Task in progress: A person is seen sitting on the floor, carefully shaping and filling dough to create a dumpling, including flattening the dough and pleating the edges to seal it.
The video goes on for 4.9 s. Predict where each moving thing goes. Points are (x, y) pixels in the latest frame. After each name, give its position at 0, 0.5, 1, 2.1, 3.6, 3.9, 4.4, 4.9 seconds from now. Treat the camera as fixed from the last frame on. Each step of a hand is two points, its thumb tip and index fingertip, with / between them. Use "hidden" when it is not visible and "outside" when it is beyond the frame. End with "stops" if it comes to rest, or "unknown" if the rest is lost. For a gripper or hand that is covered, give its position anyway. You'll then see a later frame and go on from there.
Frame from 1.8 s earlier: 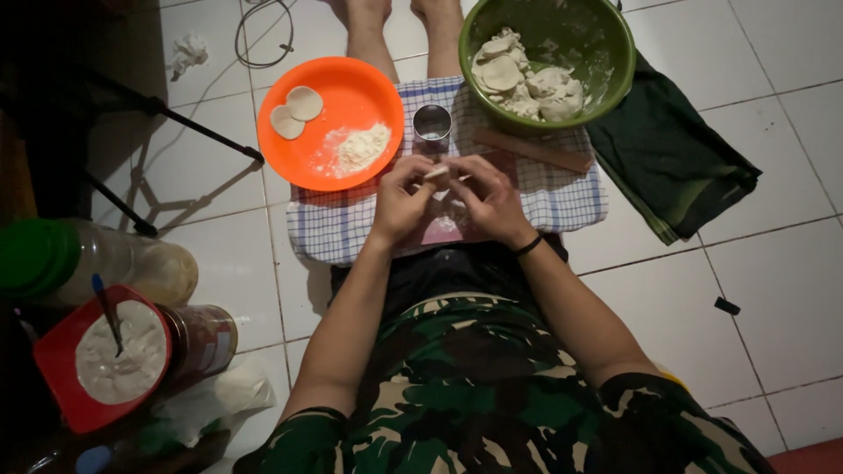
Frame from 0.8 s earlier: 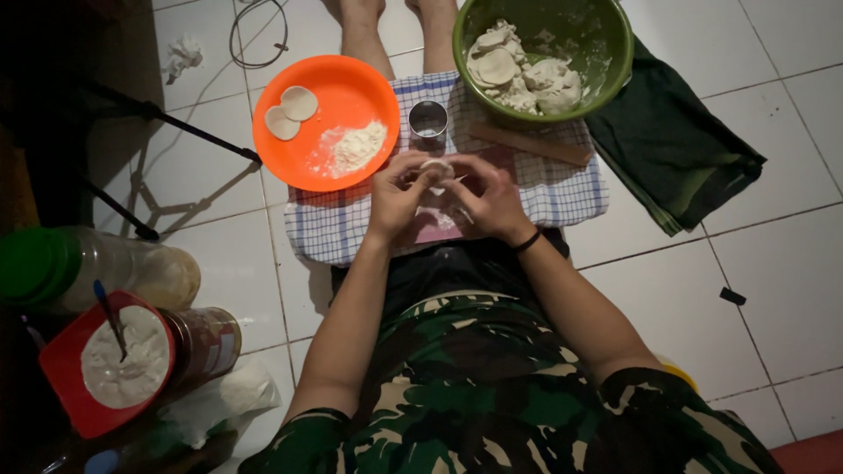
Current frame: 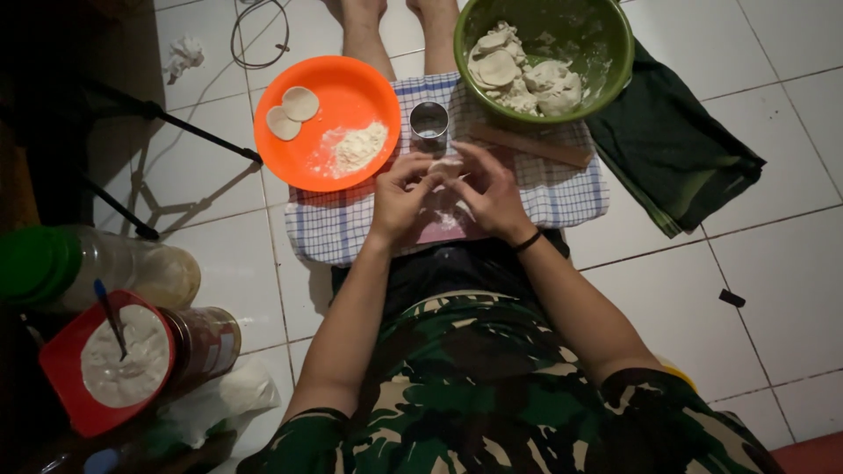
right hand: (442, 183)/(447, 144) (444, 192)/(440, 166) (445, 181)/(450, 170) (443, 184)/(450, 162) (451, 178)/(453, 171) (459, 171)/(462, 161) (444, 182)/(447, 157) (442, 177)/(444, 170)

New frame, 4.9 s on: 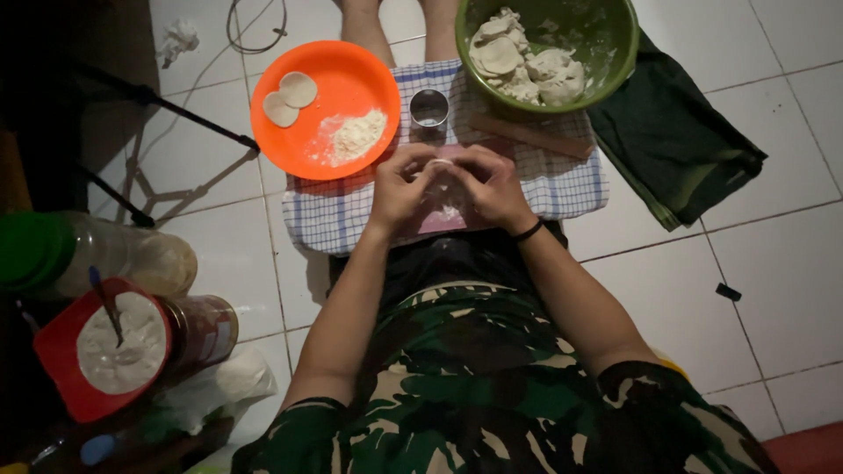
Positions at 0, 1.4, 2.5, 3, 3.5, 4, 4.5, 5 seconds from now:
small white dough wrapper: (440, 165) (435, 156) (440, 160) (438, 166) (441, 153) (432, 158) (417, 170) (426, 160)
left hand: (440, 163)/(435, 155) (446, 161)/(441, 154) (430, 158)/(432, 153) (446, 167)/(437, 157) (436, 153)/(428, 138) (447, 162)/(440, 158) (411, 161)/(405, 154) (433, 175)/(422, 141)

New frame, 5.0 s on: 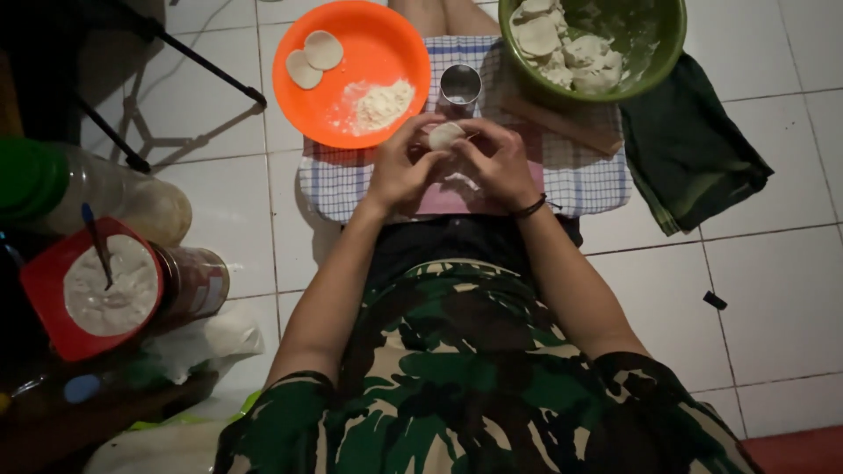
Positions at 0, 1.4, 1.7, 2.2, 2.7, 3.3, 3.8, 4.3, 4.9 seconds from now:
small white dough wrapper: (445, 136) (449, 128) (449, 122) (447, 136) (457, 154) (363, 127) (352, 127) (358, 127) (364, 123)
left hand: (451, 152)/(444, 114) (440, 127)/(438, 132) (445, 128)/(441, 116) (443, 143)/(439, 134) (455, 155)/(452, 131) (371, 126)/(373, 115) (340, 139)/(338, 121) (349, 126)/(345, 116) (349, 126)/(346, 116)
right hand: (451, 143)/(454, 127) (453, 132)/(457, 121) (459, 133)/(461, 129) (455, 140)/(456, 132) (463, 150)/(471, 142) (418, 128)/(415, 118) (373, 118)/(375, 116) (370, 109)/(361, 106) (376, 106)/(375, 106)

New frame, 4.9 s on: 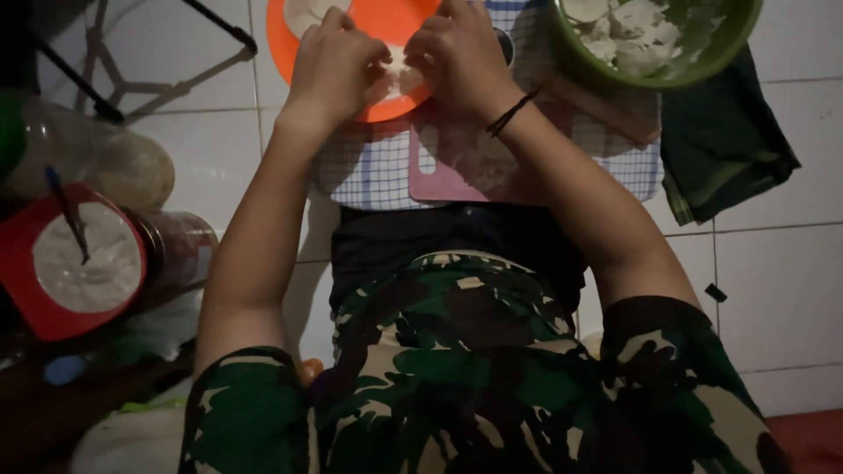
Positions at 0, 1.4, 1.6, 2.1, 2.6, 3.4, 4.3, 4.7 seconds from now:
small white dough wrapper: (399, 76) (511, 126) (506, 127) (511, 127) (502, 128) (507, 132) (507, 127) (521, 125)
left hand: (379, 77)/(376, 65) (496, 131)/(505, 111) (499, 130)/(505, 118) (494, 139)/(500, 116) (502, 129)/(500, 126) (499, 136)/(497, 123) (489, 135)/(500, 123) (507, 152)/(517, 134)
right hand: (417, 57)/(415, 58) (526, 137)/(515, 128) (519, 140)/(511, 127) (521, 131)/(519, 125) (509, 145)/(508, 136) (512, 141)/(514, 129) (524, 140)/(520, 126) (532, 123)/(543, 91)

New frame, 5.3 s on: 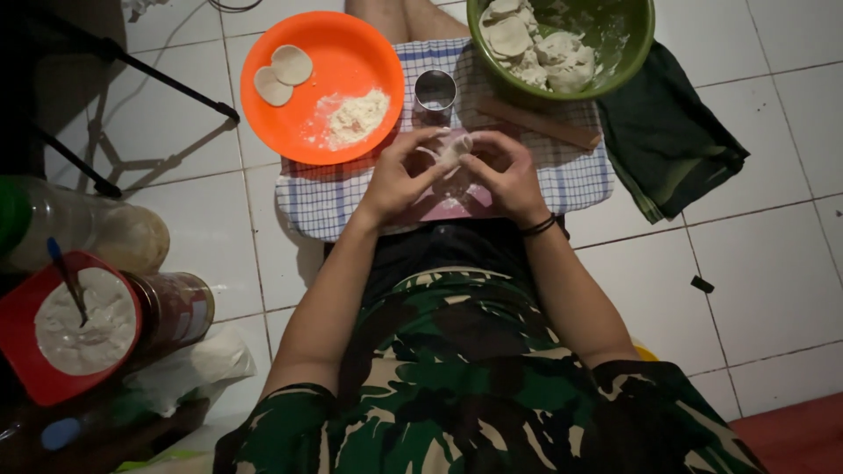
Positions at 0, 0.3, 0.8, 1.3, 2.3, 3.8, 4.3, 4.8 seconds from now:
left hand: (450, 165)/(443, 130) (452, 165)/(453, 147) (450, 164)/(447, 153) (437, 149)/(435, 138) (453, 157)/(446, 150) (453, 161)/(444, 138) (449, 164)/(443, 146) (439, 144)/(438, 139)
right hand: (463, 159)/(467, 137) (465, 162)/(465, 149) (448, 174)/(455, 146) (450, 167)/(459, 156) (459, 159)/(465, 154) (466, 154)/(474, 140) (467, 154)/(475, 134) (449, 165)/(461, 140)

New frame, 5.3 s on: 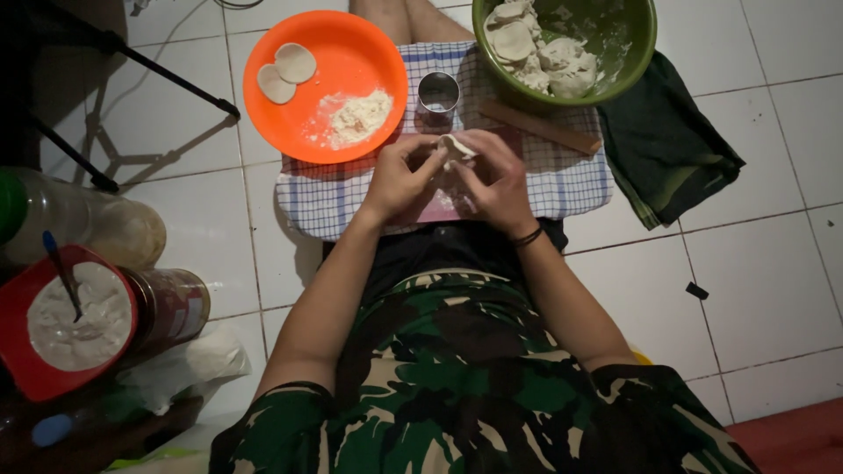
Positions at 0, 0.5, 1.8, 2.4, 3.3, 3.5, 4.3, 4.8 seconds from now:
small white dough wrapper: (456, 149) (448, 146) (451, 162) (459, 160) (457, 171) (459, 179) (448, 159) (446, 166)
left hand: (446, 154)/(448, 140) (439, 149)/(440, 121) (453, 172)/(442, 163) (453, 175)/(449, 151) (454, 175)/(450, 167) (457, 191)/(454, 168) (446, 163)/(444, 145) (442, 168)/(446, 151)
right hand: (451, 163)/(453, 137) (449, 167)/(451, 138) (455, 169)/(451, 146) (465, 162)/(461, 153) (466, 160)/(464, 158) (464, 161)/(463, 165) (456, 163)/(460, 155) (455, 167)/(457, 161)

